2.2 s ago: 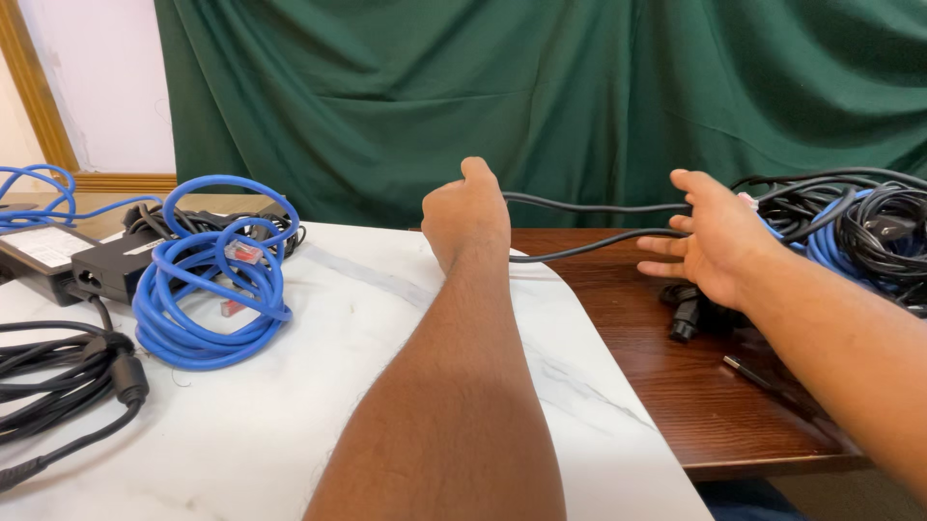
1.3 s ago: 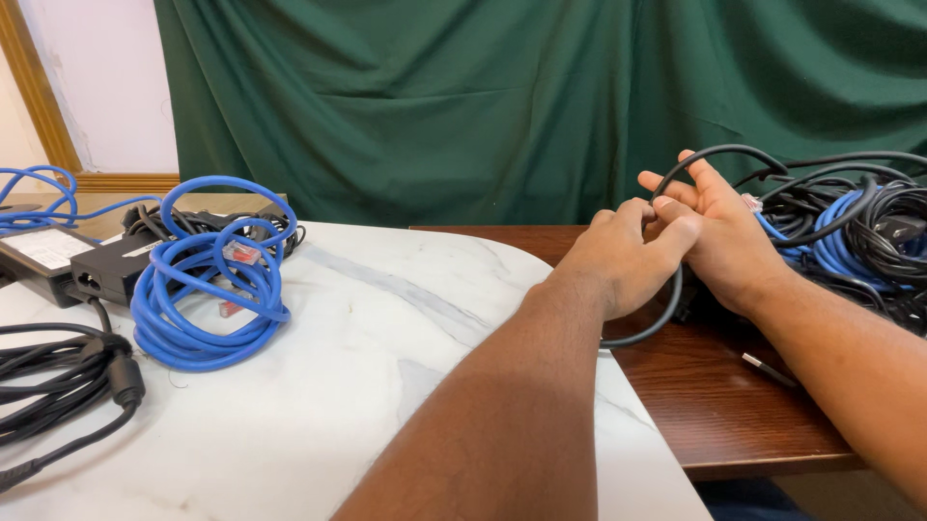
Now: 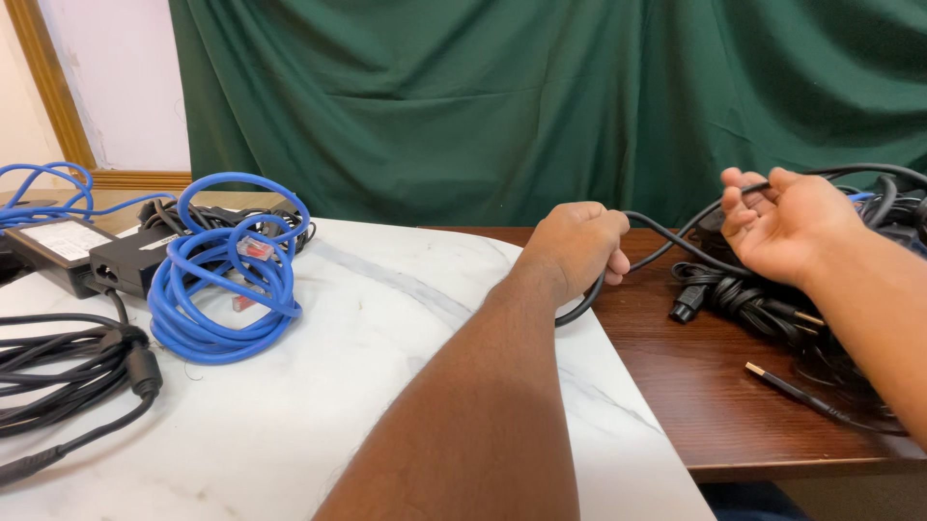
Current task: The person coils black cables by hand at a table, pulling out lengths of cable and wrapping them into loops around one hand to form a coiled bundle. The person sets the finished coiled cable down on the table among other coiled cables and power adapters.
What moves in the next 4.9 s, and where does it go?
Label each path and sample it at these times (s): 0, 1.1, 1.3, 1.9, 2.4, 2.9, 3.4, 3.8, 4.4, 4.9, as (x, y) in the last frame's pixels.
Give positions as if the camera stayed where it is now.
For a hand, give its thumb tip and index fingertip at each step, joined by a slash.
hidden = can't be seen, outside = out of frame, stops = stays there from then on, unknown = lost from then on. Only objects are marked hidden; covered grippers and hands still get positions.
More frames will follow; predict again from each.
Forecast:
thick black HDMI cable: (645, 239) (686, 215) (700, 207) (698, 217) (615, 233) (669, 268) (568, 254) (661, 146) (553, 158) (683, 181)
thin black coiled cord with plug: (905, 224) (905, 224) (905, 224) (905, 224) (905, 224) (905, 224) (905, 224) (847, 195) (877, 165) (816, 173)
tangled pile of black and blue cables: (869, 246) (869, 246) (869, 246) (869, 246) (869, 246) (869, 246) (869, 246) (881, 243) (915, 248) (904, 248)
left hand: (617, 221)/(620, 248) (703, 228)/(703, 196) (716, 216)/(712, 229) (738, 241)/(731, 180) (588, 181)/(588, 136) (632, 241)/(596, 229) (695, 275)/(692, 269) (657, 150)/(654, 176) (487, 165)/(500, 184) (746, 225)/(710, 191)
right hand: (775, 169)/(738, 172) (636, 246)/(620, 250) (628, 269)/(628, 273) (640, 280)/(624, 267) (736, 188)/(716, 169) (770, 177)/(761, 175) (721, 204)/(705, 205) (710, 203)/(690, 206) (815, 162)/(738, 160) (736, 167)/(674, 179)

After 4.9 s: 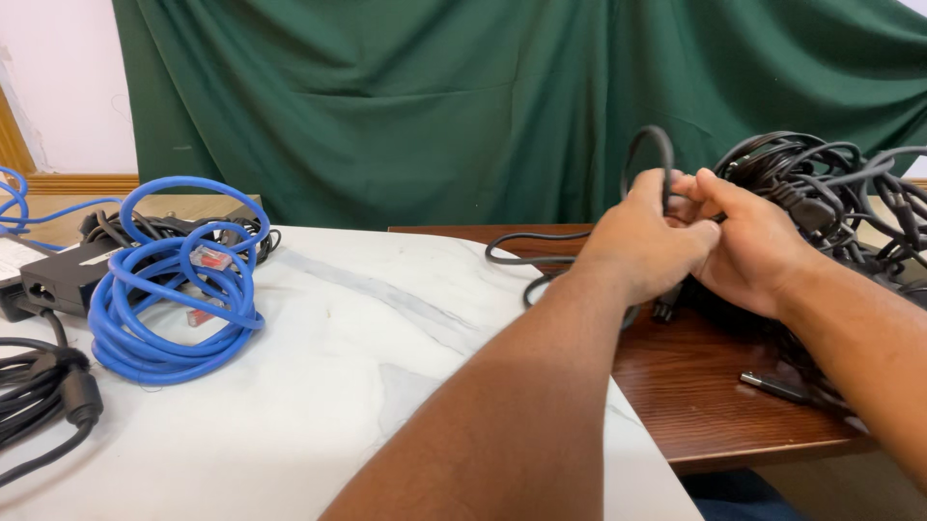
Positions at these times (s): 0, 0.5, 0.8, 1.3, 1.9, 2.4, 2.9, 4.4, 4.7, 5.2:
thick black HDMI cable: (652, 181) (607, 192) (494, 180) (483, 247) (535, 241) (503, 213) (560, 249) (420, 191) (411, 206) (521, 242)
thin black coiled cord with plug: (779, 174) (838, 156) (842, 157) (806, 167) (787, 161) (761, 154) (766, 190) (628, 232) (626, 229) (671, 255)
tangled pile of black and blue cables: (862, 246) (887, 245) (891, 243) (878, 240) (878, 240) (874, 242) (846, 234) (859, 251) (841, 253) (841, 253)
left hand: (713, 224)/(678, 190) (618, 195)/(599, 214) (500, 177)/(499, 214) (612, 223)/(575, 196) (653, 179)/(632, 217) (495, 178)/(491, 211) (722, 256)/(694, 221) (311, 147)/(362, 160) (486, 127)/(460, 132) (666, 200)/(595, 170)
right hand: (703, 166)/(643, 178) (816, 112)/(658, 173) (837, 117)/(674, 187) (707, 166)/(649, 194) (748, 130)/(655, 183) (783, 133)/(691, 172) (694, 163)/(651, 182) (758, 150)/(719, 162) (737, 161)/(706, 183) (714, 159)/(710, 194)

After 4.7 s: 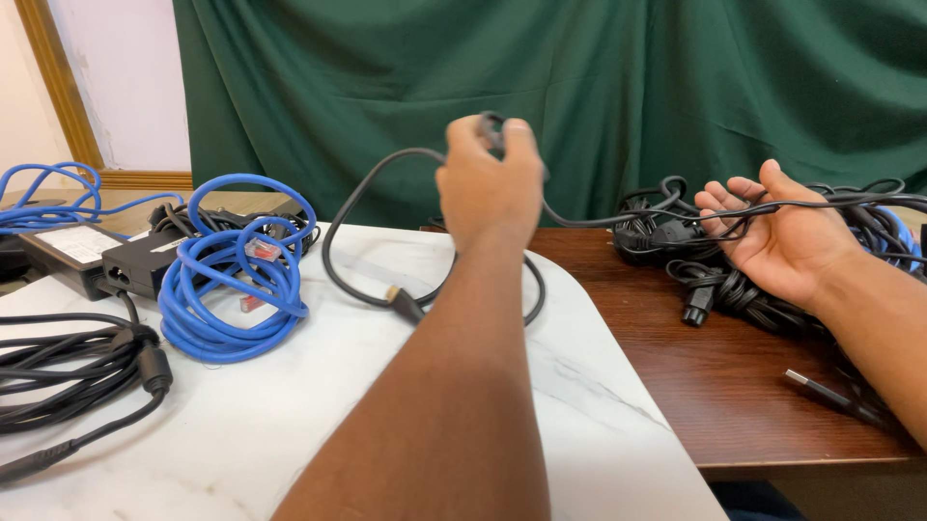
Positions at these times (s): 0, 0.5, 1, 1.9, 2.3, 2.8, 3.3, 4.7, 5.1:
thick black HDMI cable: (442, 203) (548, 239) (522, 205) (515, 205) (559, 210) (536, 223) (491, 233) (456, 249) (456, 251)
thin black coiled cord with plug: (655, 229) (701, 255) (660, 237) (642, 233) (644, 223) (644, 227) (644, 222) (636, 242) (638, 245)
left hand: (517, 126)/(491, 132) (696, 199)/(624, 169) (451, 152)/(444, 146) (488, 152)/(463, 150) (609, 184)/(545, 132) (601, 229)/(582, 182) (468, 175)/(442, 167) (474, 261)/(456, 203) (484, 252)/(465, 205)
right hand: (774, 161)/(740, 184) (749, 158)/(743, 194) (823, 132)/(797, 194) (665, 199)/(626, 225) (630, 192)/(608, 222) (626, 197)/(594, 211) (629, 252)/(600, 258) (652, 237)/(647, 260) (656, 272)/(648, 285)

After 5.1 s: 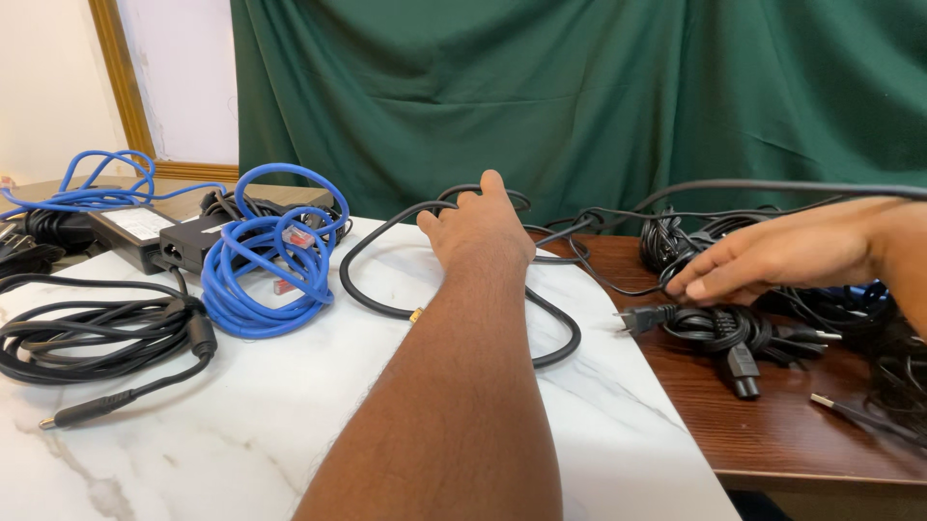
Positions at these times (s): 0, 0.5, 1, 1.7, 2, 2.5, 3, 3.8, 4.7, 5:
thick black HDMI cable: (485, 246) (489, 247) (521, 232) (528, 229) (528, 229) (544, 235) (563, 235) (513, 243) (537, 241) (516, 234)
thin black coiled cord with plug: (669, 246) (662, 254) (662, 254) (662, 254) (662, 254) (636, 258) (641, 267) (657, 252) (634, 261) (625, 257)
left hand: (513, 248)/(497, 201) (533, 252)/(518, 204) (575, 255)/(537, 219) (523, 207)/(522, 201) (531, 206)/(515, 197) (575, 190)/(567, 211) (612, 204)/(602, 248) (484, 184)/(501, 201) (543, 156)/(538, 172) (505, 141)/(486, 163)
right hand: (686, 276)/(676, 290) (690, 150)/(643, 201) (728, 121)/(702, 138) (673, 168)/(678, 167) (626, 199)/(620, 191) (611, 213)/(593, 214) (602, 206)/(620, 203) (696, 151)/(688, 164) (625, 197)/(617, 206) (602, 217)/(590, 221)

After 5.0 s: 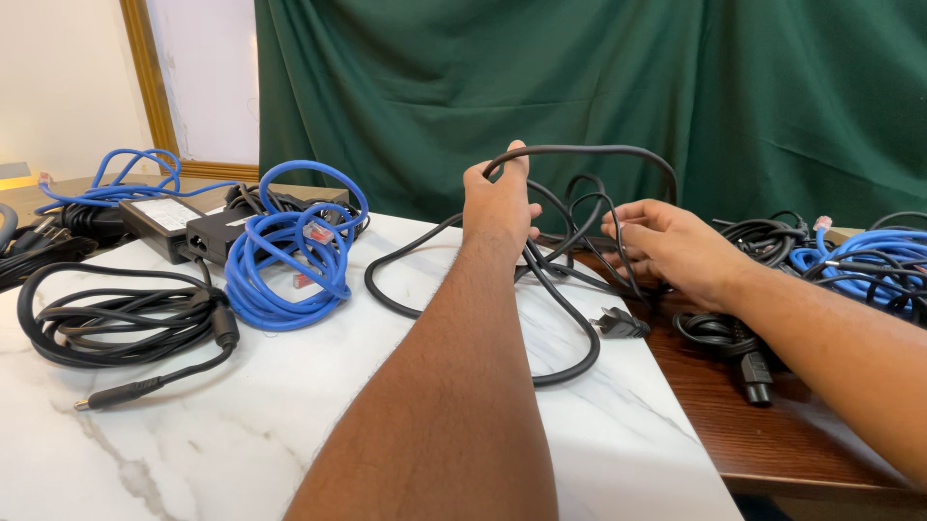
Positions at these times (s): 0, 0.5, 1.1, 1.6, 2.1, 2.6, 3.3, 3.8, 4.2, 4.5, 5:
thick black HDMI cable: (529, 239) (509, 239) (515, 237) (537, 259) (546, 253) (548, 233) (540, 231) (503, 213) (502, 220) (505, 225) (511, 253)
thin black coiled cord with plug: (637, 263) (638, 261) (656, 259) (645, 271) (647, 281) (653, 262) (657, 267) (673, 246) stops
left hand: (519, 148)/(500, 169) (478, 151)/(433, 164) (510, 206)/(433, 182) (559, 200)/(539, 224) (578, 254)/(575, 233) (566, 218)/(573, 222) (642, 255)/(624, 273) (484, 184)/(498, 185) (478, 163)/(482, 175) (519, 116)/(472, 128) (540, 209)/(496, 212)
right hand: (615, 223)/(602, 228) (646, 189)/(624, 211) (710, 173)/(690, 190) (620, 215)/(607, 211) (611, 226)/(606, 221) (689, 186)/(662, 215) (643, 179)/(623, 207) (765, 187)/(733, 198) (718, 180)/(708, 179) (682, 208)/(677, 201) (661, 243)/(679, 204)

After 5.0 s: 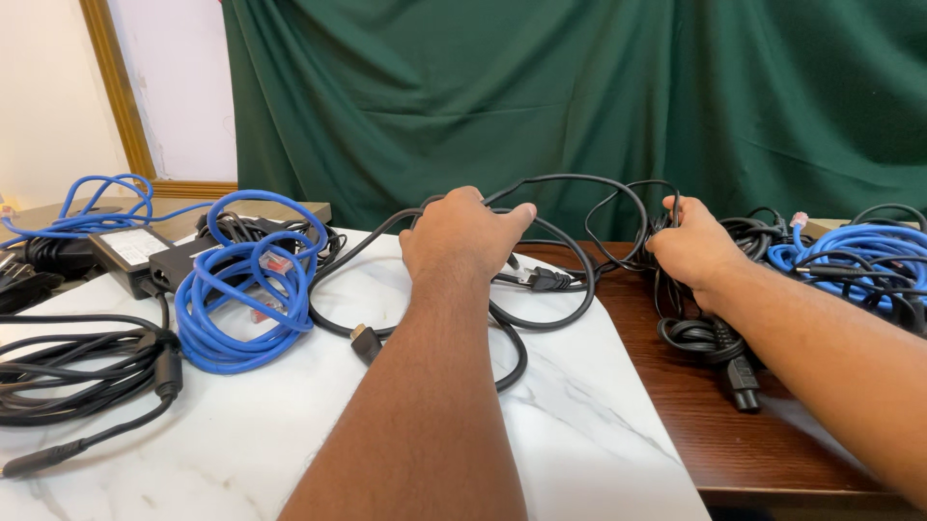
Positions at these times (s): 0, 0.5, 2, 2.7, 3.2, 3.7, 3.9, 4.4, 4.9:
thick black HDMI cable: (500, 260) (484, 235) (477, 216) (498, 225) (484, 220) (460, 241) (452, 242) (461, 248) (485, 254)
coiled blue ethernet cable: (246, 294) (246, 294) (223, 276) (366, 298) stops
thin black coiled cord with plug: (659, 249) (666, 243) (638, 241) (639, 264) (659, 240) (629, 250) (645, 228) (649, 231) (639, 225)
left hand: (527, 214)/(483, 218) (465, 170)/(460, 196) (489, 168)/(496, 141) (625, 260)/(595, 226) (555, 186)/(539, 201) (574, 280)/(544, 269) (572, 264)/(547, 257) (565, 269)/(542, 266) (632, 283)/(583, 270)
right hand: (653, 243)/(670, 202) (580, 225)/(581, 217) (596, 249)/(588, 273) (636, 223)/(626, 242) (679, 240)/(692, 213) (616, 221)/(613, 193) (585, 239)/(589, 219) (587, 254)/(579, 257) (637, 203)/(616, 216)

